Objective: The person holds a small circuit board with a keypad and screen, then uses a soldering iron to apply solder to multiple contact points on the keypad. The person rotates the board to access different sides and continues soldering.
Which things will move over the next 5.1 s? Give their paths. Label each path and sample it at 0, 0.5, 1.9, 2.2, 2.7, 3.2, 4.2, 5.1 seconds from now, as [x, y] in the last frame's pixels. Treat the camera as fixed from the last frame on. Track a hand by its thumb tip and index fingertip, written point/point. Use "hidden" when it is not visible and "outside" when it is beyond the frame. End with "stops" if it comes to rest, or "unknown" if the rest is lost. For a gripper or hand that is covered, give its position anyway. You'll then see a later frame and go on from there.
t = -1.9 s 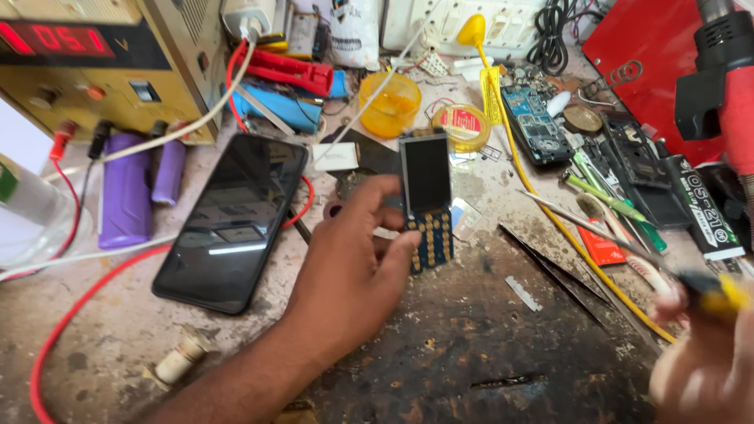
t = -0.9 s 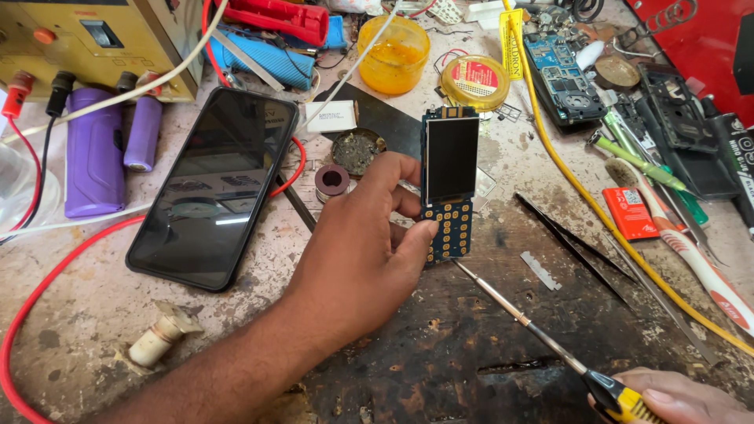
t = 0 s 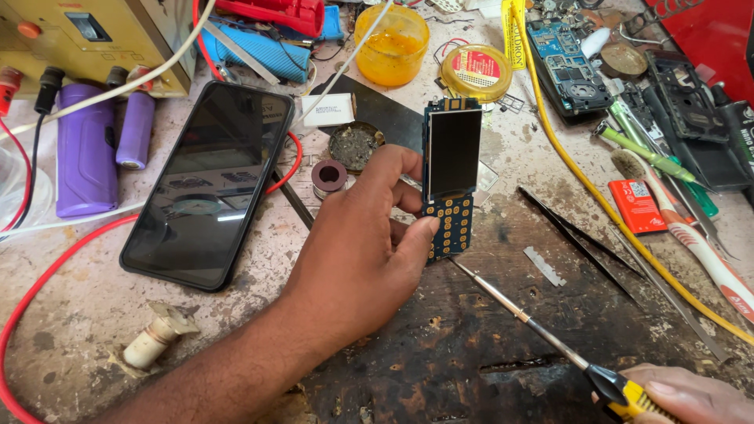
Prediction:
right hand: [649, 393]/[634, 365] [654, 381]/[628, 386] [647, 389]/[620, 380] [644, 410]/[638, 378] [648, 410]/[646, 383] [643, 387]/[620, 376] stops

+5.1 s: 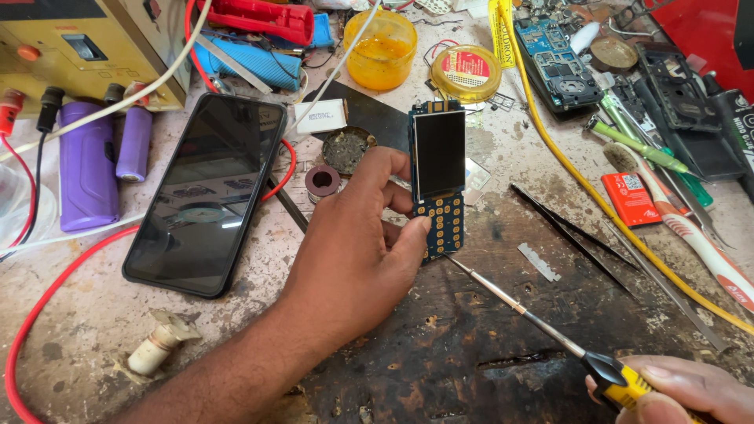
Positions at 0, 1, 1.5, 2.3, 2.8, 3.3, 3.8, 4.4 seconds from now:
yellow soldering iron: [613, 375] [607, 378] [607, 379] [607, 379] [606, 377] [606, 375] [601, 373] [654, 381]
right hand: [648, 384]/[625, 373] [649, 398]/[650, 379] [650, 387]/[645, 358] [644, 405]/[644, 379] [648, 392]/[645, 372] [647, 394]/[646, 374] [639, 390]/[636, 370] [657, 359]/[646, 341]

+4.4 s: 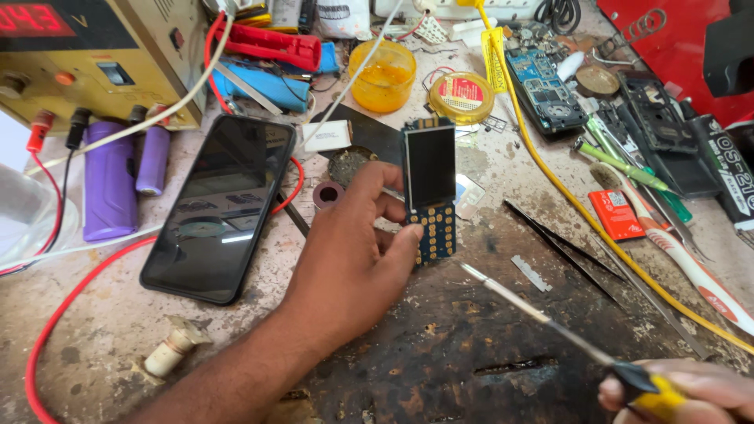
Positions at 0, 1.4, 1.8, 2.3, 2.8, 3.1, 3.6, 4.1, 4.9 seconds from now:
keypad phone circuit board with screen: [430, 197] [302, 89] [303, 93] [305, 95] [348, 123] [405, 169] [434, 192] [435, 205] [437, 202]
yellow soldering iron: [642, 383] [471, 147] [506, 262] [490, 267] [629, 266] [590, 391] [592, 419] [670, 405] [631, 404]
left hand: [416, 234]/[404, 187] [298, 136]/[272, 75] [301, 138]/[273, 75] [304, 139]/[275, 77] [339, 167]/[314, 102] [396, 210]/[384, 155] [427, 235]/[412, 177] [423, 243]/[408, 193] [423, 243]/[414, 191]
right hand: [644, 361]/[634, 345] [484, 135]/[498, 127] [543, 242]/[542, 245] [516, 245]/[521, 240] [664, 270]/[653, 268] [669, 356]/[657, 348] [692, 423]/[664, 402] [674, 393]/[644, 397] [665, 382]/[636, 391]

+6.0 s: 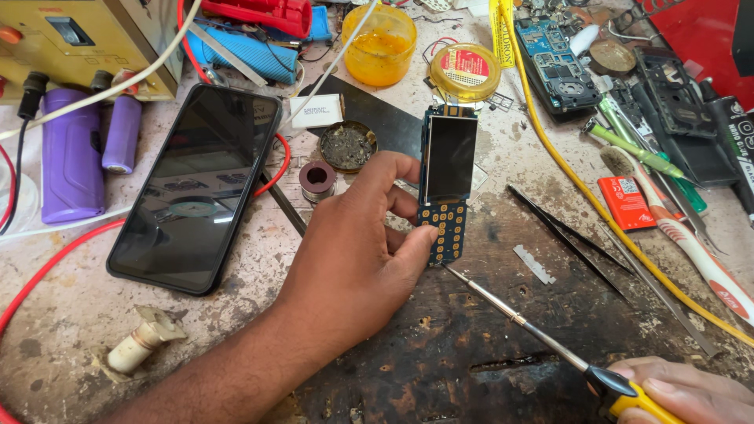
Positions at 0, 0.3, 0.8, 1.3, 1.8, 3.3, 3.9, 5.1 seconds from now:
keypad phone circuit board with screen: [447, 190] [447, 190] [446, 190] [446, 190] [448, 190] [499, 186] [501, 180] [516, 193]
yellow soldering iron: [616, 389] [613, 389] [614, 390] [613, 389] [613, 390] [720, 305] [714, 236] outside
left hand: [429, 237]/[421, 179] [431, 236]/[419, 179] [430, 235]/[418, 179] [430, 235]/[419, 176] [429, 235]/[418, 178] [467, 230]/[452, 154] [472, 225]/[460, 143] [476, 265]/[489, 123]
right hand: [629, 415]/[651, 375] [654, 377]/[632, 374] [647, 388]/[633, 378] [654, 382]/[634, 377] [623, 409]/[650, 373] [611, 345]/[695, 325] [588, 314]/[681, 249] [653, 285]/outside

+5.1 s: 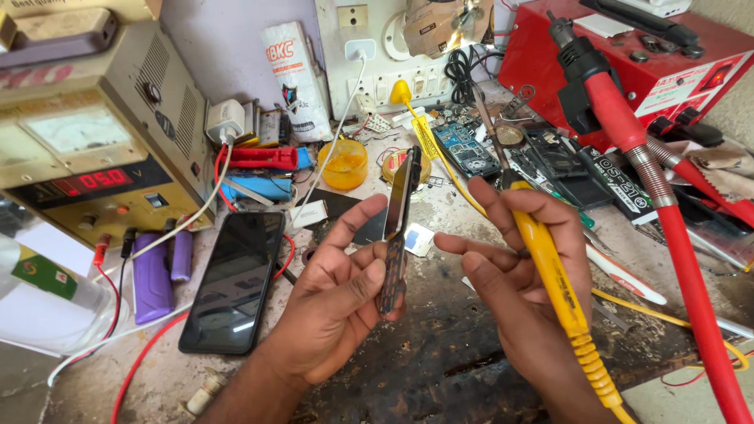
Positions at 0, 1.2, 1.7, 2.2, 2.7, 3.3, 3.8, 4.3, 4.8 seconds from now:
keypad phone circuit board with screen: [398, 232] [405, 244] [405, 246] [394, 238] [396, 240] [399, 240] [394, 239] [403, 244] [415, 265]
yellow soldering iron: [517, 191] [486, 174] [478, 177] [500, 182] [502, 203] [501, 207] [512, 213] [571, 191] [522, 190]
left hand: [379, 266]/[384, 203] [382, 277]/[392, 205] [382, 278]/[388, 207] [375, 275]/[387, 201] [379, 278]/[388, 202] [383, 275]/[384, 200] [377, 275]/[392, 211] [385, 284]/[400, 216] [378, 289]/[409, 223]
right hand: [473, 260]/[512, 200] [427, 267]/[475, 186] [424, 275]/[470, 192] [434, 281]/[489, 200] [423, 293]/[476, 235] [431, 301]/[483, 232] [446, 307]/[497, 239] [504, 270]/[561, 205] [487, 276]/[523, 198]

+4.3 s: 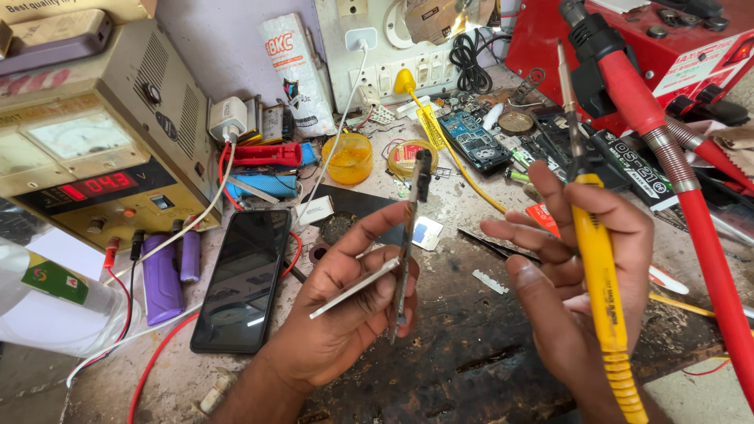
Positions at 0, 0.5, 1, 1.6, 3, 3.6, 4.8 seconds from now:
keypad phone circuit board with screen: [409, 241] [422, 262] [404, 243] [402, 236] [412, 241] [396, 230] [394, 233]
yellow soldering iron: [586, 180] [532, 181] [533, 209] [537, 205] [557, 150] [533, 207] [509, 235]
left hand: [391, 283]/[406, 213] [384, 290]/[416, 219] [388, 286]/[404, 206] [387, 275]/[394, 201] [392, 266]/[399, 222] [380, 264]/[389, 208] [389, 260]/[375, 217]
right hand: [516, 265]/[574, 195] [498, 271]/[534, 189] [498, 294]/[536, 217] [479, 291]/[537, 216] [483, 219]/[537, 159] [457, 297]/[518, 221] [459, 312]/[493, 248]

